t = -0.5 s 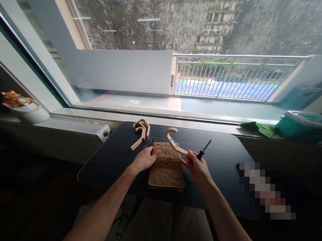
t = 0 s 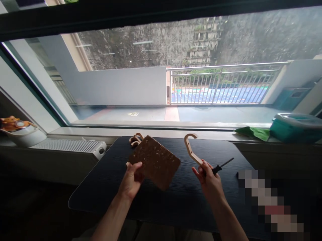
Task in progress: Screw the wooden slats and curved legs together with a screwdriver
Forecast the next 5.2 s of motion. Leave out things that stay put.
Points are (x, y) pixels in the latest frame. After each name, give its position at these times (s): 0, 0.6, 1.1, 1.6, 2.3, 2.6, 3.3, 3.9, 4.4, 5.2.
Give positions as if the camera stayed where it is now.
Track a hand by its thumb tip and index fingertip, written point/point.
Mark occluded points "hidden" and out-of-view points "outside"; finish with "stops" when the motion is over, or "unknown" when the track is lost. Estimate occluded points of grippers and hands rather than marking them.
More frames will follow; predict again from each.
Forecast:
taped brown cardboard block: (155, 162) (160, 178) (162, 187) (162, 187) (169, 153) (169, 184) (173, 194) stops
curved wooden leg with two holes: (191, 153) (177, 154) (186, 164) (177, 169) (212, 131) (198, 165) (190, 175) (162, 167) (164, 171) (162, 167)
black-handled screwdriver: (220, 167) (202, 165) (222, 165) (210, 161) (247, 152) (239, 167) (221, 170) (184, 146) (183, 157) (180, 152)
left hand: (143, 163)/(141, 158) (140, 176)/(139, 172) (143, 184)/(138, 177) (155, 193)/(147, 177) (161, 169)/(167, 153) (143, 197)/(158, 189) (153, 181)/(153, 167) (147, 172)/(149, 163) (151, 175)/(154, 167) (150, 171)/(152, 165)
right hand: (201, 160)/(200, 160) (188, 161)/(187, 161) (203, 161)/(201, 163) (194, 160)/(193, 163) (221, 145)/(219, 144) (218, 166)/(217, 166) (205, 170)/(205, 173) (174, 151)/(177, 156) (176, 159)/(178, 164) (173, 155)/(176, 159)

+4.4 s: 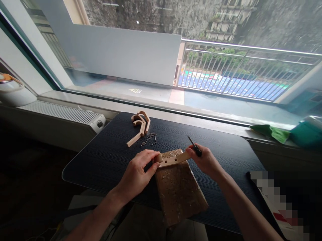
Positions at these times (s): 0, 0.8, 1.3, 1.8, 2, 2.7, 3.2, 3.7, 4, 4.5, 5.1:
curved wooden leg with two holes: (172, 161) (170, 156) (170, 154) (173, 150) (173, 149) (174, 154) (174, 154) (173, 155) (173, 155) (179, 154) (179, 153)
black-handled screwdriver: (195, 147) (193, 141) (194, 138) (198, 133) (198, 131) (197, 139) (190, 141) (188, 141) (189, 142) (199, 146) (198, 145)
left hand: (158, 163)/(162, 155) (156, 159)/(159, 152) (157, 157)/(159, 148) (159, 152)/(161, 144) (160, 150)/(162, 143) (160, 157)/(164, 152) (160, 157)/(163, 153) (159, 159)/(160, 152) (160, 171)/(157, 162) (164, 162)/(164, 155) (152, 143)/(151, 145)
right hand: (187, 149)/(188, 154) (184, 143)/(185, 148) (186, 141)/(185, 145) (188, 137)/(188, 141) (187, 137)/(188, 140) (185, 144)/(187, 147) (185, 145)/(188, 147) (185, 145)/(188, 148) (187, 146)/(190, 149) (196, 149)/(197, 152) (196, 149)/(197, 151)

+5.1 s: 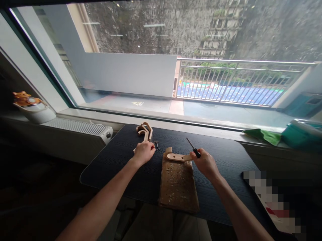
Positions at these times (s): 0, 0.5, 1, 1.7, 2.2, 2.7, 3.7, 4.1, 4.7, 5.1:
curved wooden leg with two holes: (179, 157) (178, 158) (182, 158) (186, 159) stops
black-handled screwdriver: (194, 149) (194, 150) (193, 149) (193, 149) (193, 149) (193, 149) (193, 149) (207, 152) (194, 151) (192, 148)
left hand: (155, 149)/(154, 151) (162, 143)/(161, 144) (183, 153)/(184, 156) (192, 158)/(184, 158) (195, 156)/(186, 160) (195, 158)/(185, 159) (185, 155)/(186, 159) (184, 157)/(186, 158) stops
right hand: (192, 153)/(194, 155) (192, 153)/(194, 154) (193, 153)/(194, 154) (193, 153)/(194, 154) (193, 153)/(194, 155) (193, 154)/(194, 154) (192, 153)/(195, 154) (203, 153)/(204, 152) (198, 150)/(195, 153) (195, 148)/(190, 150)

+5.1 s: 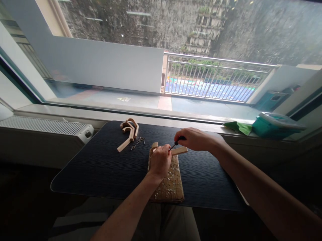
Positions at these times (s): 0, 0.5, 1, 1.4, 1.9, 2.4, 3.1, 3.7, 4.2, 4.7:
right hand: (180, 142)/(175, 144) (174, 141)/(172, 138) (172, 140)/(173, 139) (170, 138)/(174, 137) (169, 138)/(172, 137) (172, 140)/(171, 138) (167, 134)/(172, 136) (169, 136)/(172, 137) stops

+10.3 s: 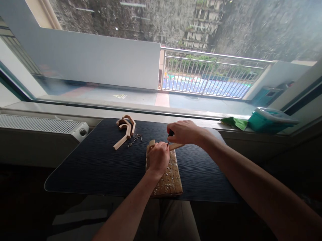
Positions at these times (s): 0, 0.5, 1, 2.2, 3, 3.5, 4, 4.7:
left hand: (167, 146)/(168, 149) (167, 147)/(168, 149) (167, 146)/(168, 148) (167, 147)/(168, 149) (167, 146)/(168, 148) (167, 146)/(168, 146) (163, 146)/(164, 143) (168, 149)/(162, 152)

